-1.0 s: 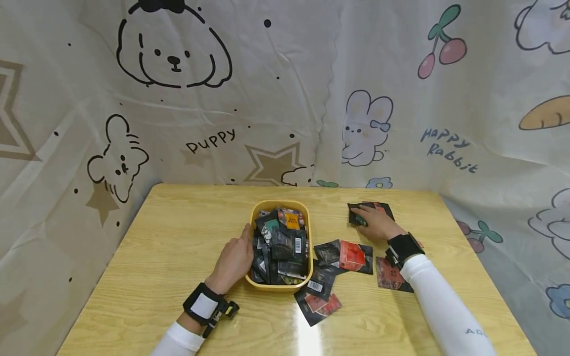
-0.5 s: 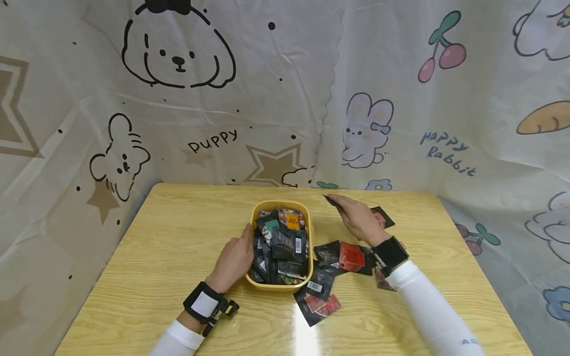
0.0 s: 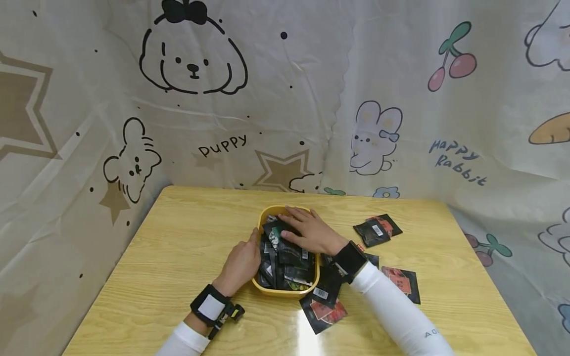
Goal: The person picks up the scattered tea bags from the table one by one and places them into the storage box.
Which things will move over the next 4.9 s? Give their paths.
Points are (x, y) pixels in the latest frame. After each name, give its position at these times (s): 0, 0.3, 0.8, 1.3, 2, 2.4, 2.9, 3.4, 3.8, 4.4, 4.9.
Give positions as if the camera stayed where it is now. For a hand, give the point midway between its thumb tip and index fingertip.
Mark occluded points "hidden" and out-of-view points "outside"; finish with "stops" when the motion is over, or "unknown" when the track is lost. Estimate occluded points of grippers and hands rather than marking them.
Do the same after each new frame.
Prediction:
green and black tea bag: (316, 216) (299, 221) stops
black tea bag with barcode: (371, 233) (371, 233) (368, 232) (368, 220) (274, 236) (273, 241) stops
red and black tea bag: (387, 224) (387, 224) (387, 224) (387, 224) (387, 224) (387, 224) (387, 224) (363, 230) (361, 219) (277, 210) (279, 219)
right hand: (277, 221) (299, 213) (352, 229) (352, 221) (269, 230) (268, 239) (339, 219) (350, 232) (350, 216) (276, 211) (298, 216)

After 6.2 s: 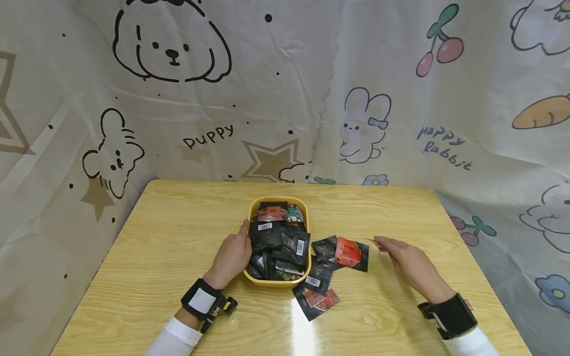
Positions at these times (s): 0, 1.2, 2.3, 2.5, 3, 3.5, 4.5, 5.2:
red and black tea bag: (375, 242) (284, 211) stops
bright red and black tea bag: (351, 253) (351, 253) (343, 236) (312, 238) (274, 256) (279, 266) stops
black tea bag with barcode: (324, 249) (324, 249) (324, 249) (324, 249) (324, 249) (324, 249) (323, 221) (281, 235)
right hand: (371, 243) (290, 212) (334, 231) (305, 231) (257, 269) (311, 235) (316, 218) (273, 232)

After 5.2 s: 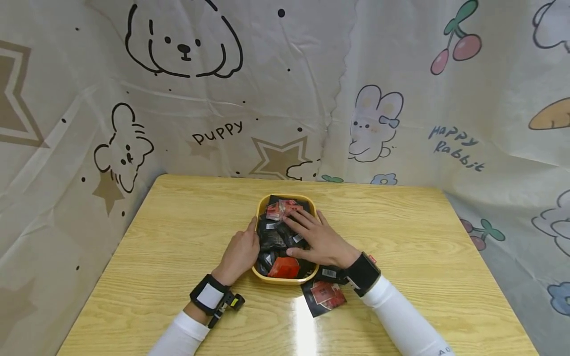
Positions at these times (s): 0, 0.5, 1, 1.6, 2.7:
black tea bag with barcode: (331, 273) (332, 267) (331, 265) (330, 222) (285, 237)
red and black tea bag: (323, 296) (323, 296) (323, 281) (339, 265) (332, 265)
right hand: (281, 230) (319, 242) (315, 269) (323, 220) (318, 244)

